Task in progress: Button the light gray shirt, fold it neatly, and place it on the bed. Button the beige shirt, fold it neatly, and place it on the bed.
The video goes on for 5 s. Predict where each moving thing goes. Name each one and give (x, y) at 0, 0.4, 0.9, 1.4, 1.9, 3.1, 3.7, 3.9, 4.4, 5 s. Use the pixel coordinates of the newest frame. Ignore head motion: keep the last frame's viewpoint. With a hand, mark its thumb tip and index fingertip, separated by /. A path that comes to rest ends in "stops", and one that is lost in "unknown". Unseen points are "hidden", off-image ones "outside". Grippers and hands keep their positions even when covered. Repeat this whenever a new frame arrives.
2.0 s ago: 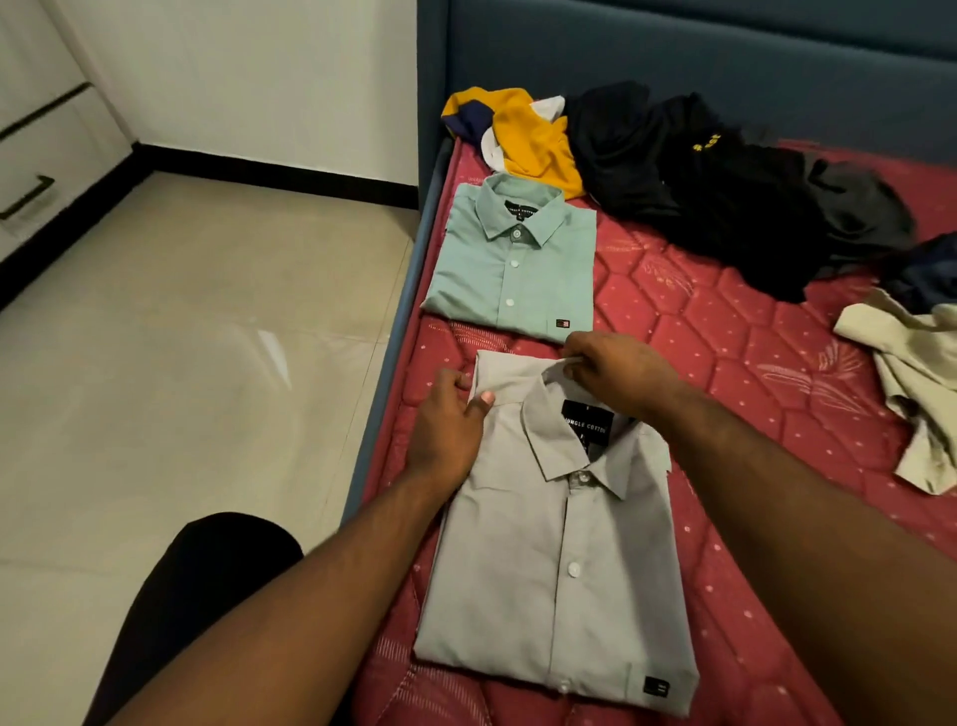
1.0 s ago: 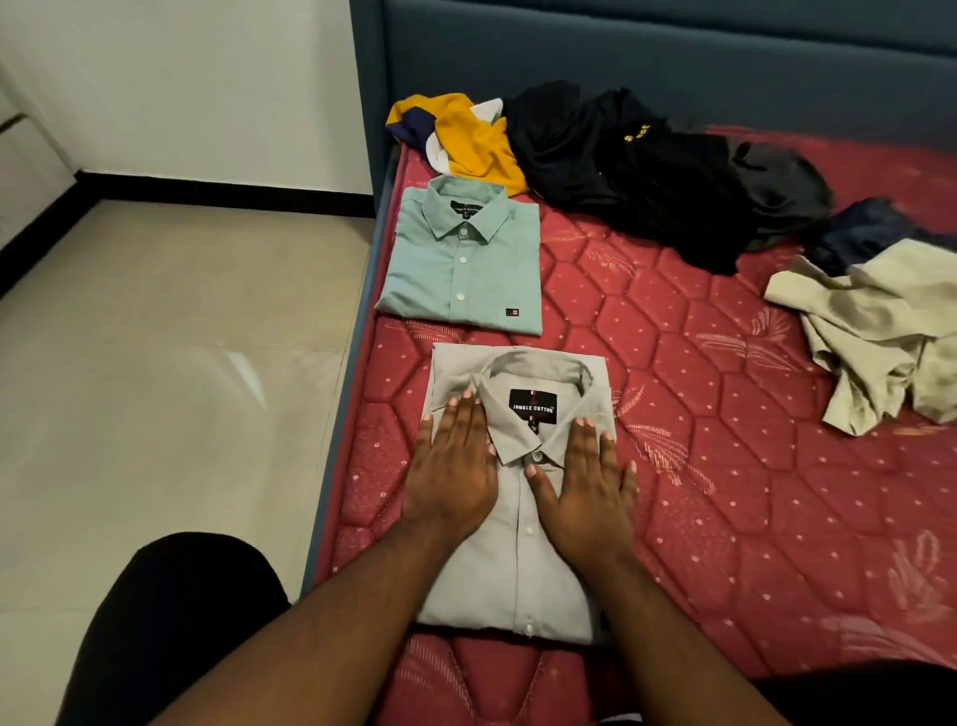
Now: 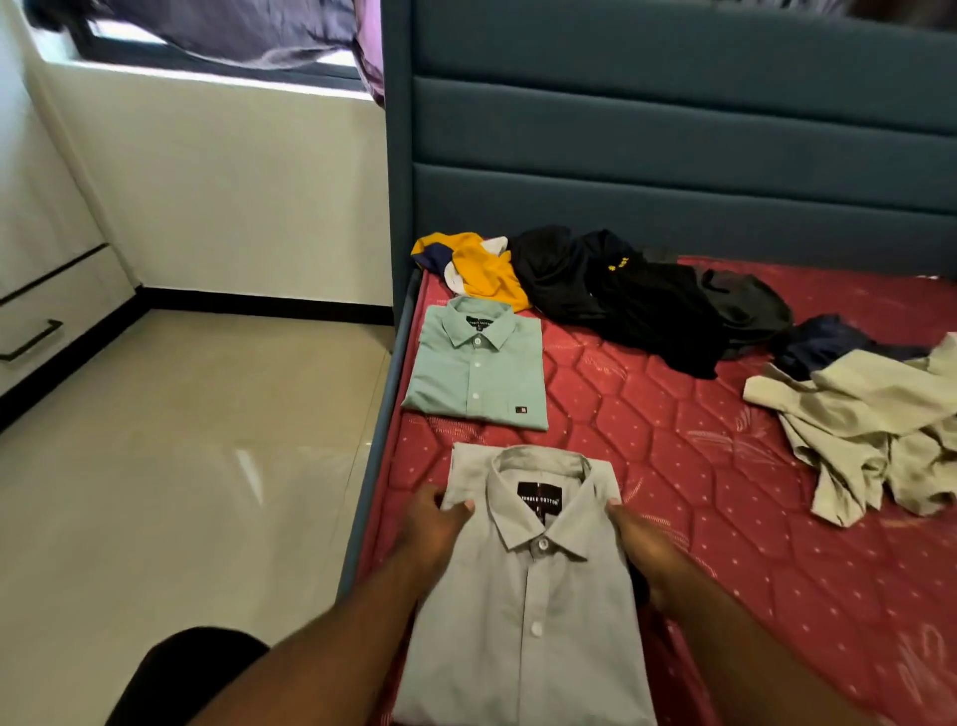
light gray shirt: (531, 599) (499, 421) (482, 390) (479, 366) (478, 363) (476, 351) stops
beige shirt: (870, 419) (870, 419) (870, 419) (870, 419) (870, 419) (718, 485) (600, 512) (606, 502) (642, 494) (584, 410)
left hand: (471, 504)/(467, 499) (430, 335)/(422, 334) (440, 349)/(426, 339) (471, 356)/(464, 333) (487, 377)/(487, 344) (641, 509)/(670, 501) (480, 581)/(517, 562) (591, 583)/(634, 578) (834, 375)/(757, 361) (588, 193)/(619, 122)
right hand: (608, 505)/(587, 527) (574, 333)/(553, 342) (531, 356)/(525, 357) (501, 351)/(505, 335) (497, 384)/(507, 369) (683, 538)/(666, 530) (743, 557)/(764, 518) (738, 546)/(760, 545) (837, 380)/(825, 370) (948, 180)/(947, 183)

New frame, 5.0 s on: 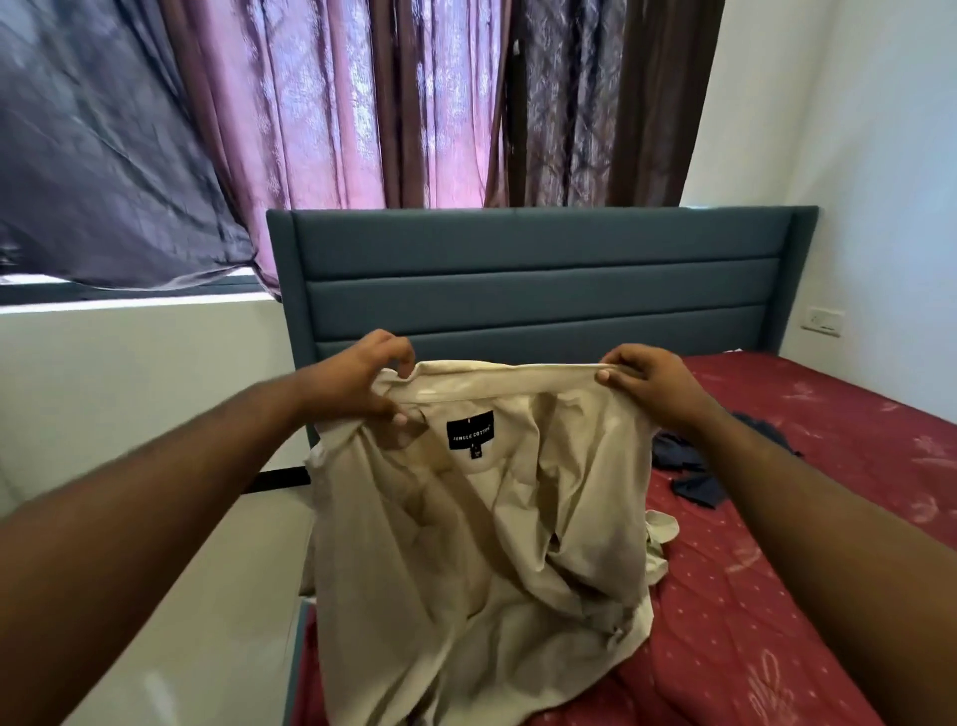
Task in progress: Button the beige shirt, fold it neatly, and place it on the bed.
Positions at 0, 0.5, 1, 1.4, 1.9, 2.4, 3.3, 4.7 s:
beige shirt: (481, 539) (483, 477) (477, 470) (489, 396) (470, 554) (461, 573) (452, 580) (451, 574)
left hand: (404, 417)/(411, 377) (374, 394)/(377, 376) (363, 447)/(372, 462) (493, 354)/(515, 327) (495, 652)/(487, 653) (479, 698)/(488, 654) (494, 675)/(500, 681) (490, 689)/(496, 697)
right hand: (599, 374)/(600, 375) (564, 295)/(583, 299) (632, 381)/(634, 375) (538, 275)/(547, 283) (527, 640)/(520, 640) (511, 691)/(511, 679) (499, 680)/(496, 677) (500, 704)/(498, 701)

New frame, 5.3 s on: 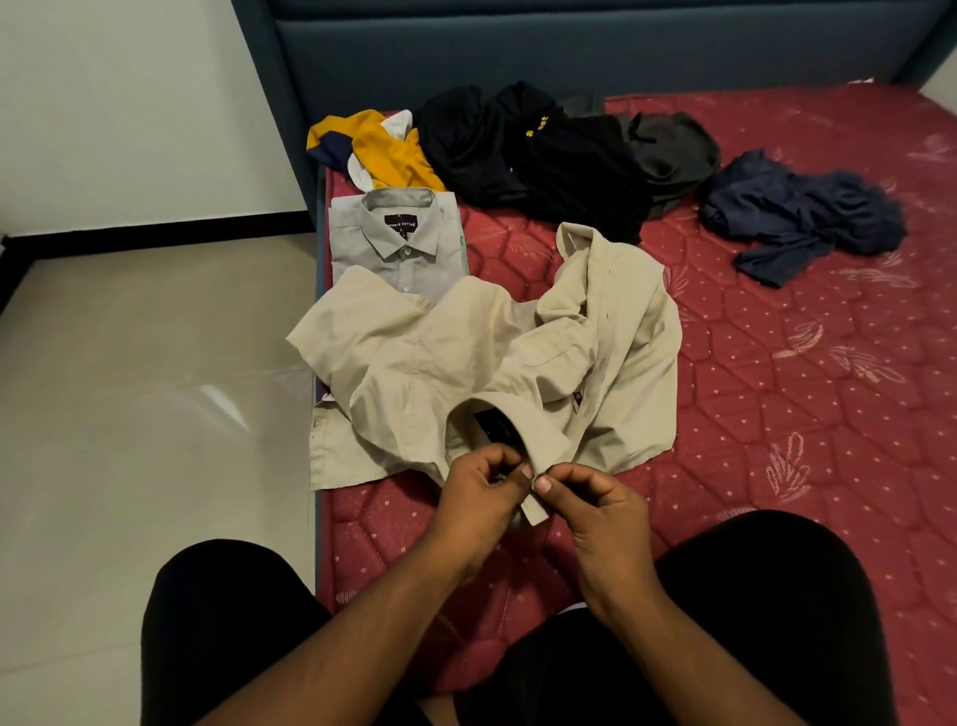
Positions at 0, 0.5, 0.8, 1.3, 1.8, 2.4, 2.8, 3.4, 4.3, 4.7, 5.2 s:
beige shirt: (496, 362) (496, 368) (508, 359) (526, 360) (524, 372) (527, 358) (531, 358) (522, 365) (527, 356) (535, 355) (647, 104)
left hand: (531, 465)/(534, 473) (540, 456)/(552, 469) (569, 394)/(555, 439) (571, 416)/(583, 434) (562, 416)/(569, 445) (573, 428)/(556, 395) (596, 404)/(583, 416) (560, 419)/(556, 411) (543, 376)/(512, 388) (537, 258)/(521, 300) unknown
right hand: (537, 483)/(542, 476) (544, 473)/(546, 456) (575, 429)/(574, 415) (607, 420)/(602, 403) (592, 427)/(584, 424) (583, 429)/(581, 423) (622, 411)/(610, 414) (590, 414)/(572, 408) (556, 382)/(558, 394) (506, 449)/(542, 372) (635, 152)/(619, 135)

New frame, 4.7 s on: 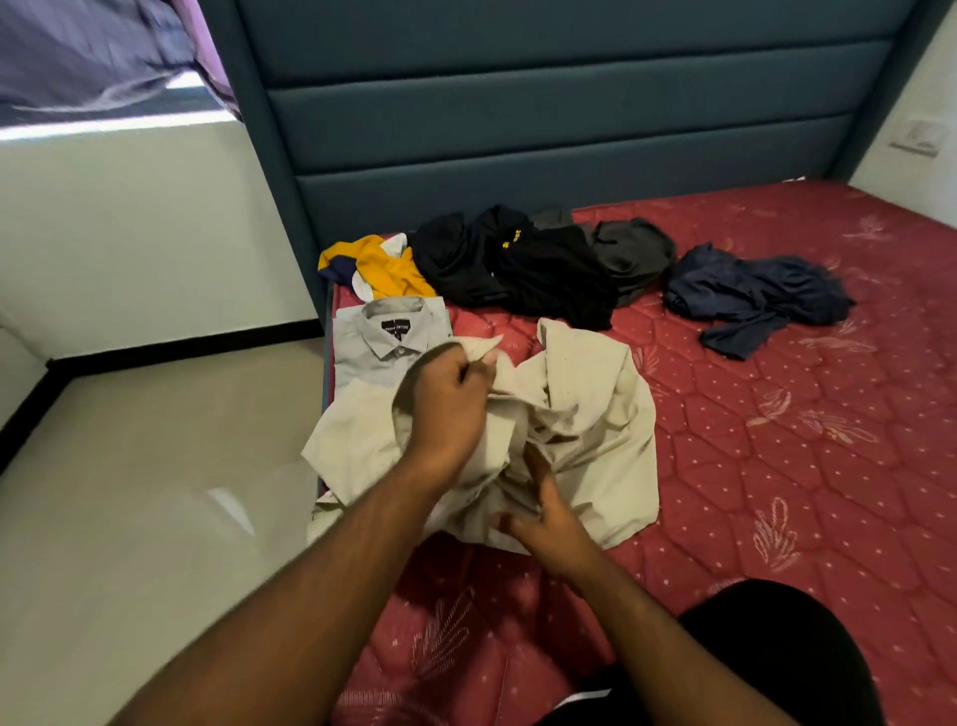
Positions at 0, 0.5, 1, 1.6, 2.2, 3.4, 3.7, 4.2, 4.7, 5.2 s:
beige shirt: (501, 434) (549, 243) (507, 443) (483, 440) (492, 482) (498, 466) (503, 469) (503, 461) stops
left hand: (490, 354)/(478, 388) outside (329, 364)/(340, 358) (306, 440)/(312, 445) (307, 565)/(269, 554) (414, 528)/(416, 511) (423, 537)/(424, 519) (412, 529)/(412, 512) (407, 524)/(410, 526) (420, 533)/(421, 523)
right hand: (485, 524)/(515, 449) (561, 268)/(545, 258) (550, 548)/(564, 511) (693, 398)/(694, 390) (546, 454)/(530, 425) (436, 520)/(432, 524) (437, 528)/(432, 534) (422, 529)/(414, 508) (426, 527)/(421, 523) (427, 527)/(431, 522)

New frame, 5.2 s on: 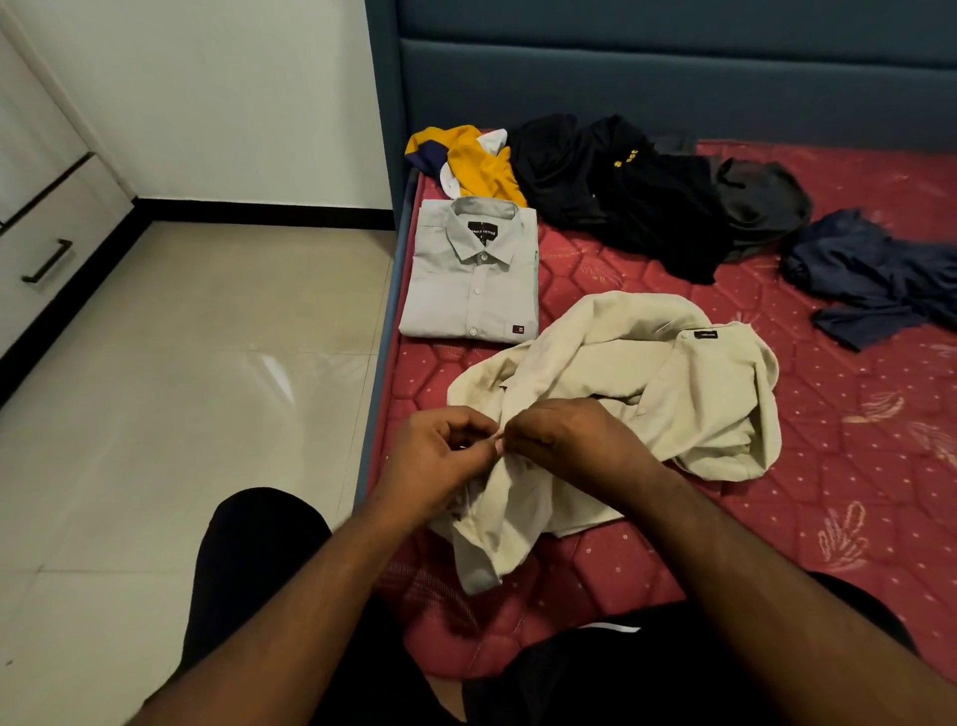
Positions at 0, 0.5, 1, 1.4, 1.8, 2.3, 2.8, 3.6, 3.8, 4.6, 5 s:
beige shirt: (606, 392) (608, 399) (599, 414) (609, 409) (598, 414) (597, 401) (601, 423) (597, 421) (593, 423) (593, 421) (584, 431)
left hand: (498, 443)/(501, 434) (491, 450)/(501, 436) (486, 459)/(495, 461) (460, 446)/(476, 443) (466, 456)/(469, 459) (510, 418)/(496, 406) (555, 411)/(559, 395) (558, 448)/(550, 425) (554, 458)/(552, 445) (499, 427)/(500, 433) (471, 447)/(485, 444)
right hand: (508, 439)/(510, 435) (504, 438)/(518, 446) (496, 454)/(496, 458) (504, 440)/(511, 434) (554, 462)/(540, 439) (560, 430)/(537, 412) (591, 409)/(582, 407) (572, 435)/(576, 443) (569, 447)/(570, 452) (546, 445)/(551, 442) (565, 472)/(579, 488)

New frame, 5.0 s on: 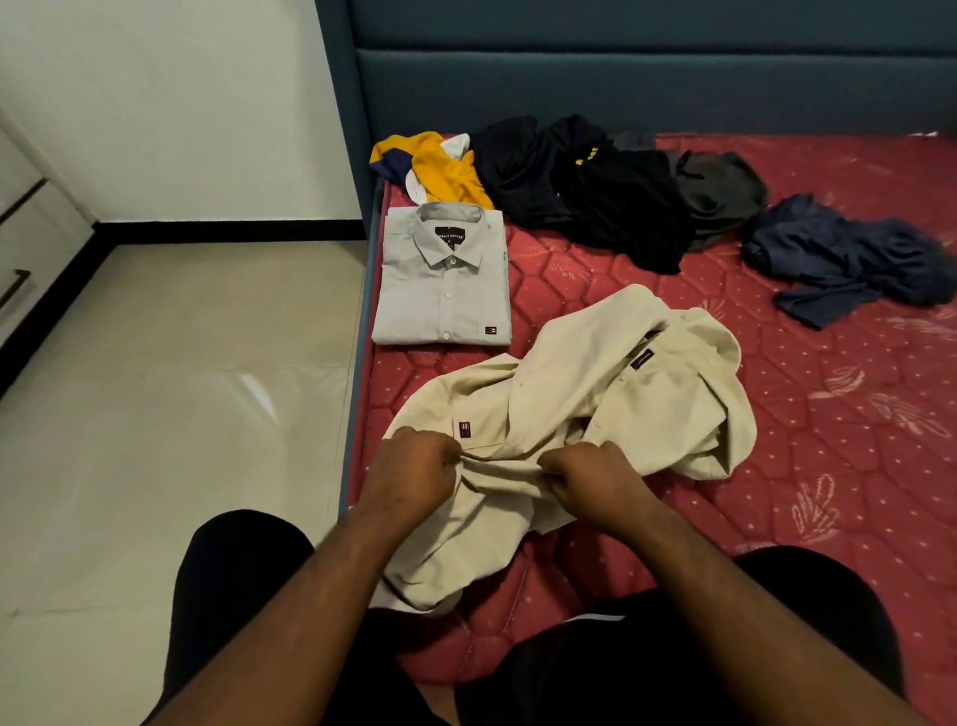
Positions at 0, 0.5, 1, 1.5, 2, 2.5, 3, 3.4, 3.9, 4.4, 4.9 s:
beige shirt: (556, 427) (555, 425) (551, 432) (547, 430) (548, 430) (546, 431) (540, 427) (542, 430) (542, 442) (539, 436) (552, 449)
left hand: (446, 451)/(461, 447) (538, 428)/(536, 418) (525, 436)/(535, 427) (530, 435)/(529, 444) (535, 438)/(514, 452) (533, 435)/(513, 447) (497, 414)/(495, 408) (481, 426)/(490, 411) (495, 463)/(450, 493) (538, 406)/(554, 381) (572, 420)/(574, 408)
right hand: (540, 469)/(555, 483) (570, 438)/(561, 416) (555, 416)/(546, 422) (554, 427)/(541, 422) (545, 435)/(541, 439) (542, 442)/(552, 449) (548, 438)/(551, 436) (531, 499)/(509, 477) (563, 452)/(553, 442) (606, 407)/(591, 379) (599, 420)/(598, 424)

